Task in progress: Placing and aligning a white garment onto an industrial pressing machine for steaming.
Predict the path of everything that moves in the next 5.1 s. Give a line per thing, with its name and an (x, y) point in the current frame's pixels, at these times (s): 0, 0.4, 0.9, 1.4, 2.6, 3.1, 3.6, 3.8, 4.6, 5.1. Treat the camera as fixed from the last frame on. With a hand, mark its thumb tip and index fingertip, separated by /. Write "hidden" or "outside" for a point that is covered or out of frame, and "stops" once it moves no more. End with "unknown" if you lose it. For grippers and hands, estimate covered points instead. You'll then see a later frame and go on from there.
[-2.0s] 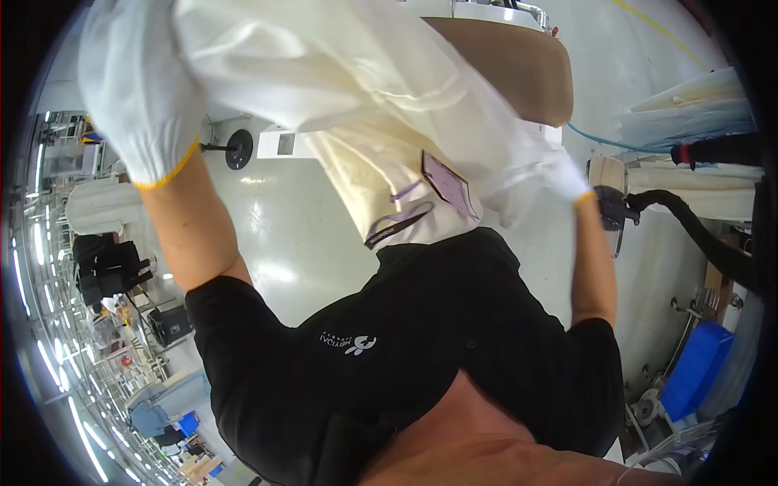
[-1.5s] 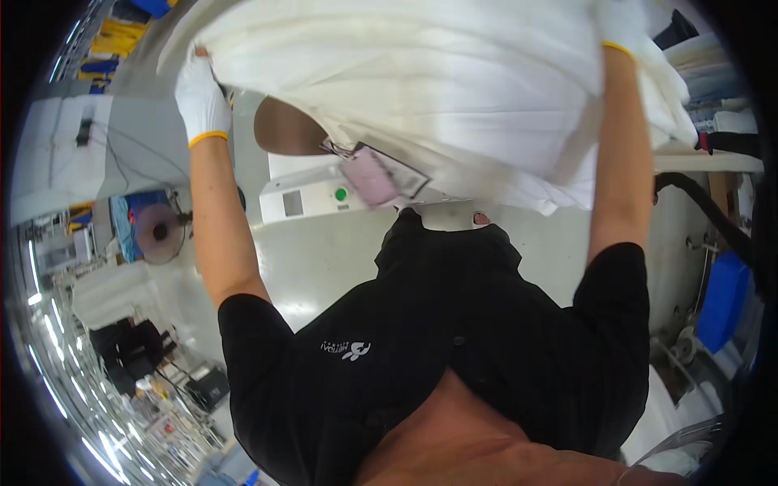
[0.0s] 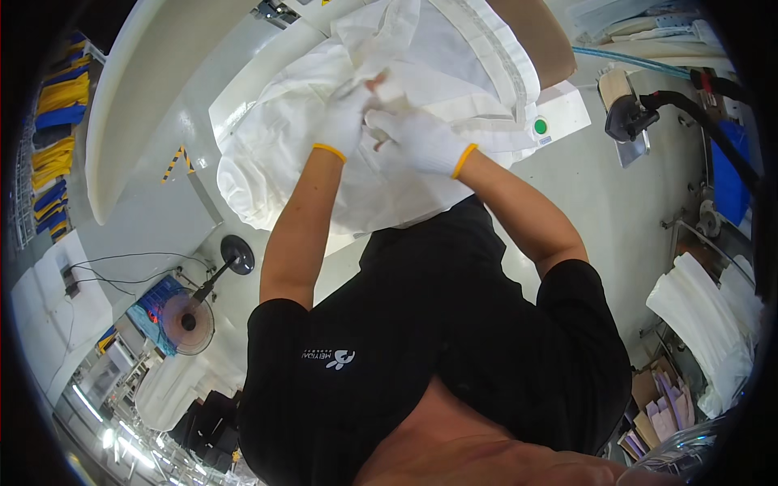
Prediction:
white garment: (377, 128) (381, 122) (377, 130) (368, 137) (351, 162) (345, 165) (283, 245) (283, 286) (365, 132) (371, 117)
left hand: (361, 91)/(370, 81) (295, 132)/(303, 122) (295, 124)/(306, 110) (283, 111)/(304, 93) (152, 180)/(145, 136) (183, 235)/(179, 193) (235, 323)/(227, 311) (231, 336)/(225, 324) (435, 279)/(450, 266) (265, 187)/(258, 172)
right hand: (386, 136)/(379, 128) (497, 66)/(503, 56) (492, 38)/(495, 33) (401, 134)/(400, 113) (361, 227)/(343, 196) (392, 58)/(383, 25) (251, 248)/(241, 238) (245, 286)/(248, 279) (254, 72)/(256, 69) (504, 91)/(498, 86)

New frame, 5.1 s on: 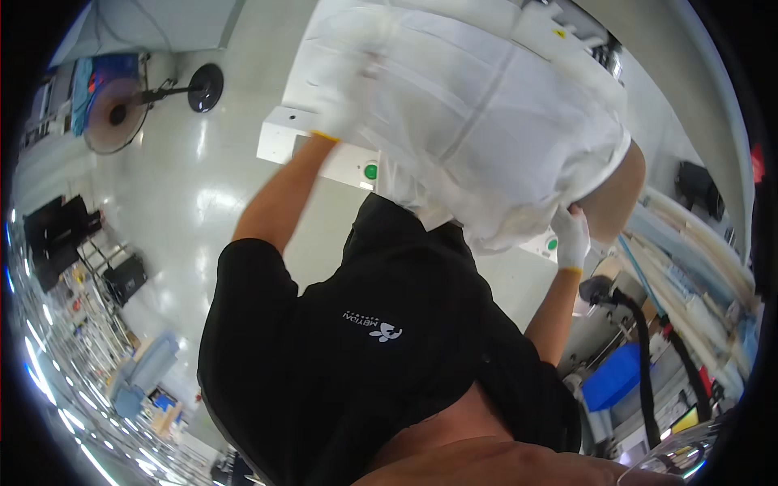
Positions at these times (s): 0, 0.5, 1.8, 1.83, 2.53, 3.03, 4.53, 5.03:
left hand: (368, 78)/(376, 60) (414, 114)/(417, 93) (316, 68)/(311, 58) (313, 72)/(310, 66) (292, 83)/(281, 77) (308, 140)/(295, 124) stops
right hand: (568, 210)/(566, 202) (670, 225)/(664, 224) (630, 232)/(625, 234) (626, 238)/(619, 241) (599, 255)/(597, 249) (535, 246)/(537, 252) (505, 241)/(499, 245) (501, 239)/(494, 244)

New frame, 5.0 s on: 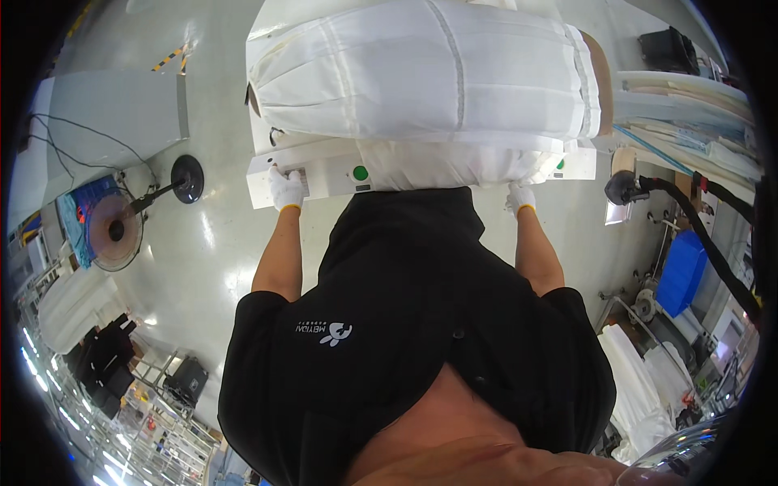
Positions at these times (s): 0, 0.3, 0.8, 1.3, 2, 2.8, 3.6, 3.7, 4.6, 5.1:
white garment: (432, 87) (432, 87) (436, 93) (429, 92) (426, 94) (416, 105) (421, 104) (426, 105) (412, 109) (414, 104)
left hand: (292, 172)/(276, 164) (290, 172)/(276, 164) (272, 148)/(263, 138) (267, 136)/(264, 122) (264, 151)/(256, 144) (265, 154)/(268, 147) (277, 148)/(276, 136) (281, 142)/(281, 129) (255, 153)/(257, 152) (257, 151)/(262, 149)
right hand: (513, 183)/(509, 192) (512, 184)/(509, 194) (560, 162)/(563, 159) (570, 147)/(573, 140) (591, 211)/(592, 203) (570, 177)/(572, 171) (580, 195)/(576, 190) (578, 192)/(574, 189) (566, 177)/(569, 173) (557, 174)/(553, 168)

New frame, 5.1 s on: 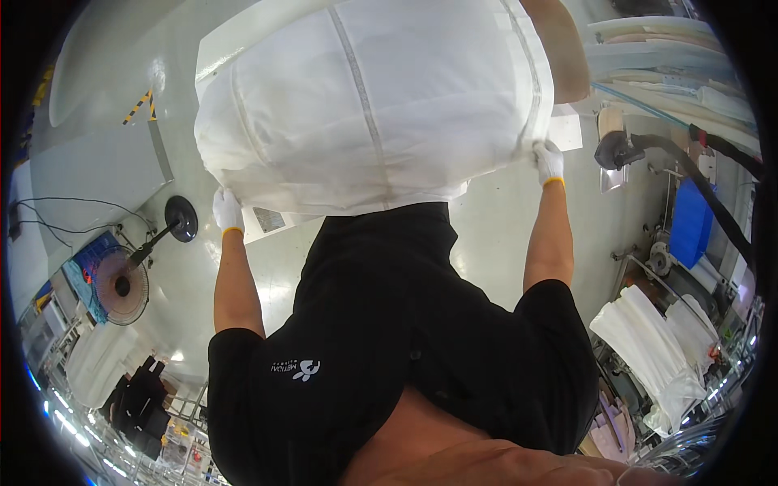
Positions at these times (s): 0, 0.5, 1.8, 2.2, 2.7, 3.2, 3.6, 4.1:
white garment: (371, 107) (371, 109) (373, 110) (377, 114) (363, 111) (355, 118) (364, 112) (362, 113)
left hand: (226, 193)/(230, 188) (232, 200)/(235, 197) (216, 187)/(222, 189) (197, 209)/(201, 205) (214, 222)/(220, 221) (208, 225)/(215, 218) (219, 224)/(226, 218) (226, 218)/(232, 214)
right hand: (537, 149)/(532, 143) (550, 176)/(547, 171) (541, 139)/(540, 129) (580, 181)/(587, 174) (565, 185)/(569, 175) (575, 174)/(574, 165) (564, 164)/(568, 156) (558, 178)/(555, 173)

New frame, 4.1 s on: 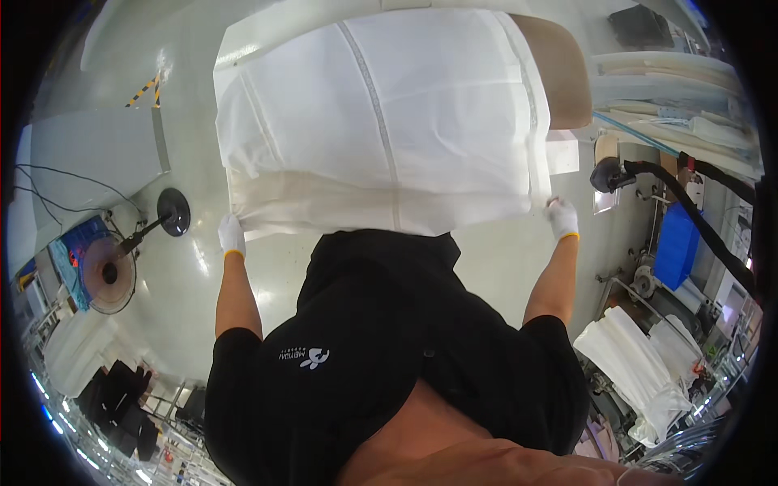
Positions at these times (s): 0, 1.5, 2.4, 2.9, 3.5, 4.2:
white garment: (383, 122) (379, 124) (381, 119) (378, 116) (396, 107) (391, 96)
left hand: (232, 211)/(238, 208) (232, 198)/(238, 194) (211, 137)/(218, 133) (209, 151)/(211, 144) (212, 108)/(218, 109) (207, 96)/(205, 100)
right hand: (557, 199)/(554, 194) (606, 155)/(610, 152) (539, 78)/(550, 87) (535, 116)/(541, 122) (581, 48)/(591, 46) (595, 21)/(598, 27)

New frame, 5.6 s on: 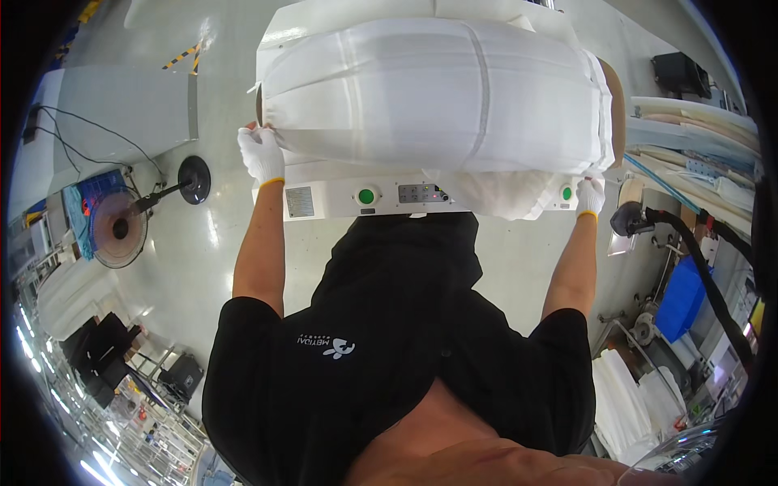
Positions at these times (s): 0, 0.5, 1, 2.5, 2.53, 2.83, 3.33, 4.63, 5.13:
left hand: (266, 131)/(256, 128) (278, 178)/(269, 172) (296, 172)/(290, 168) (297, 170)/(297, 165) (294, 169)/(295, 164) (288, 152)/(289, 143) (264, 150)/(269, 149) (257, 165)/(248, 159) (261, 163)/(250, 152)
right hand: (595, 171)/(594, 172) (601, 201)/(602, 200) unknown

